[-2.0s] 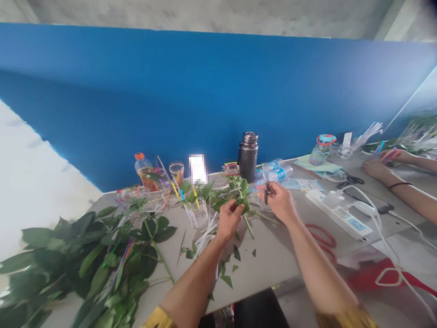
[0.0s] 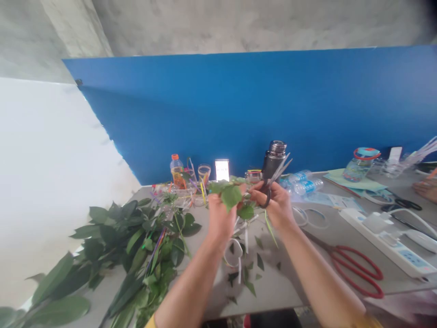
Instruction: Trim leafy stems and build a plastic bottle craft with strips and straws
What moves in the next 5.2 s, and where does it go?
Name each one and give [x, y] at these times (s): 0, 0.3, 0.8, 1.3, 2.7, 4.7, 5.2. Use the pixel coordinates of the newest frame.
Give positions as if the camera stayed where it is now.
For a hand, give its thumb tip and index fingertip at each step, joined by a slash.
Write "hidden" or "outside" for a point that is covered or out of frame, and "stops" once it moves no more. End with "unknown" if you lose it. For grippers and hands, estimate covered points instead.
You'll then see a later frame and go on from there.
small black-handled scissors: [269, 185] [264, 193] [259, 197] [259, 198] [258, 198] [250, 203] [243, 207]
leafy sprig with a broad round leaf: [231, 194] [186, 190] [198, 198] [201, 199] [203, 200] hidden hidden
green plant stem: [270, 228] hidden hidden hidden hidden [289, 231] [289, 231]
left hand: [244, 184]/[240, 196] [201, 186]/[197, 190] [210, 198]/[203, 205] [211, 198]/[210, 201] [211, 206]/[211, 203] unknown
right hand: [251, 191]/[255, 191] [252, 192]/[254, 195] [248, 198]/[251, 200] [248, 198]/[251, 201] [247, 199]/[250, 201] [239, 206]/[242, 207] [234, 211]/[237, 211]

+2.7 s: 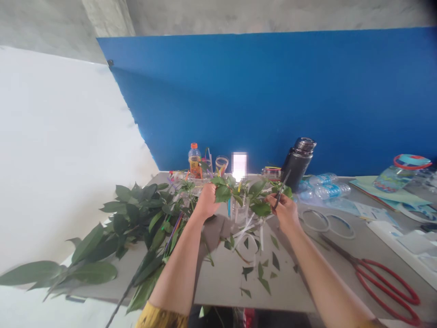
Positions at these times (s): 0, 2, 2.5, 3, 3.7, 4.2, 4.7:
small black-handled scissors: [279, 196] [269, 200] [262, 203] [261, 203] [263, 204] [260, 208] [257, 210]
right hand: [266, 196]/[269, 198] [258, 202]/[260, 203] [252, 206]/[255, 207] [253, 207]/[255, 207] [253, 207]/[255, 208] [250, 211]/[251, 208] [247, 214]/[248, 208]

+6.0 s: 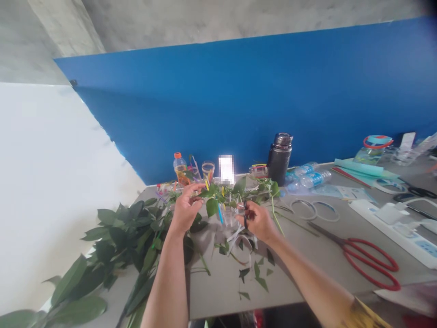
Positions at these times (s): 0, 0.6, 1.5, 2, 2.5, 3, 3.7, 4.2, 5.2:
small black-handled scissors: [246, 212] [246, 212] [262, 197] [267, 193] [259, 204] [254, 208] [283, 186] [299, 182] [292, 183]
green plant stem: [276, 218] [276, 218] [276, 218] [276, 218] [276, 218] [276, 218] [276, 218] [290, 197] [288, 211]
leafy sprig with pointed leaves: [270, 189] [270, 189] [270, 189] [270, 189] [270, 189] [270, 189] [270, 189] [270, 169] [259, 175]
left hand: [203, 199]/[205, 187] [213, 200]/[214, 200] [189, 201]/[187, 200] [246, 242]/[244, 249] [258, 214]/[257, 214] [256, 217]/[254, 220] [272, 221]/[276, 225] [269, 204]/[270, 206] [273, 182]/[267, 186]
right hand: [237, 217]/[238, 210] [237, 217]/[238, 211] [250, 197]/[251, 197] [254, 194]/[255, 193] [253, 205]/[249, 207] [255, 216]/[246, 204] [277, 190]/[282, 198] [284, 182]/[286, 183] [279, 181]/[280, 185]

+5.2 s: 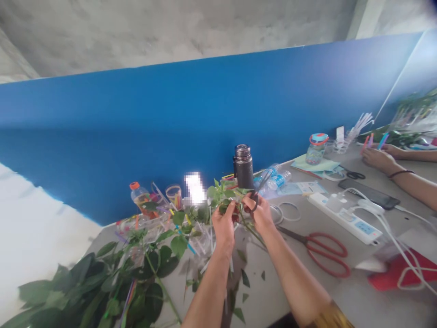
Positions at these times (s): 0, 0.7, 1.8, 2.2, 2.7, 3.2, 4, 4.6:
small black-handled scissors: [255, 196] [251, 194] [245, 205] [273, 192] [326, 198] outside [259, 213] [279, 209]
green plant stem: [252, 231] [244, 237] [246, 264] [251, 228] [266, 233] [269, 237] stops
leafy sprig with pointed leaves: [224, 194] [227, 192] [235, 194] [260, 191] [318, 191] [423, 215] [240, 216] [229, 212]
left hand: [236, 201]/[233, 205] [237, 205]/[237, 210] [234, 207]/[234, 208] [240, 206]/[237, 210] [237, 208]/[234, 216] [241, 208]/[239, 219] [254, 224]/[249, 223] [242, 214]/[234, 215]
right hand: [243, 198]/[245, 200] [241, 199]/[243, 196] [239, 209]/[242, 207] [256, 202]/[263, 203] [324, 199]/[326, 193] [363, 196]/[344, 193] [250, 226]/[255, 225] [270, 214]/[266, 216]

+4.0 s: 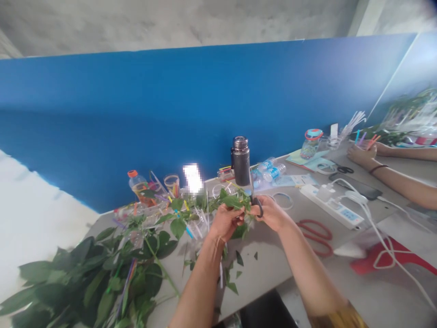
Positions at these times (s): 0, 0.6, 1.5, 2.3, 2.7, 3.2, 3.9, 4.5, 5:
small black-handled scissors: [254, 200] [272, 196] [252, 235] [263, 213] [268, 219] [248, 212] [226, 204] [224, 208] [223, 209]
leafy sprig with pointed leaves: [236, 201] [226, 198] [227, 200] [234, 205] [231, 203] [241, 215] [169, 193] [167, 194] [161, 200]
left hand: [249, 208]/[245, 208] [238, 199]/[231, 201] [240, 200]/[230, 201] [244, 207]/[240, 208] [243, 204]/[239, 207] [249, 222]/[247, 221] [175, 195]/[172, 190] [177, 194]/[174, 191] [169, 203]/[165, 200]
right hand: [245, 210]/[250, 210] [264, 200]/[260, 203] [248, 237]/[243, 254] [250, 214]/[252, 209] [259, 223]/[260, 219] [241, 213]/[244, 212] [214, 208]/[218, 207] [214, 212]/[217, 211] [213, 214]/[217, 214]

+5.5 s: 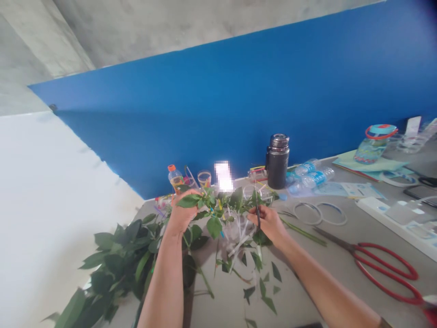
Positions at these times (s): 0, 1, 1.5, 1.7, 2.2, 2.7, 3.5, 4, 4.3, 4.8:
leafy sprig with pointed leaves: [197, 199] [207, 195] stops
left hand: [205, 202]/[202, 198] [210, 198]/[211, 193] stops
right hand: [247, 216]/[250, 215] [248, 217]/[250, 216] [247, 217]/[250, 215] [248, 216]/[250, 215] [248, 216]/[250, 215] [248, 216]/[250, 215] [247, 222]/[255, 224] [248, 225]/[256, 226] stops

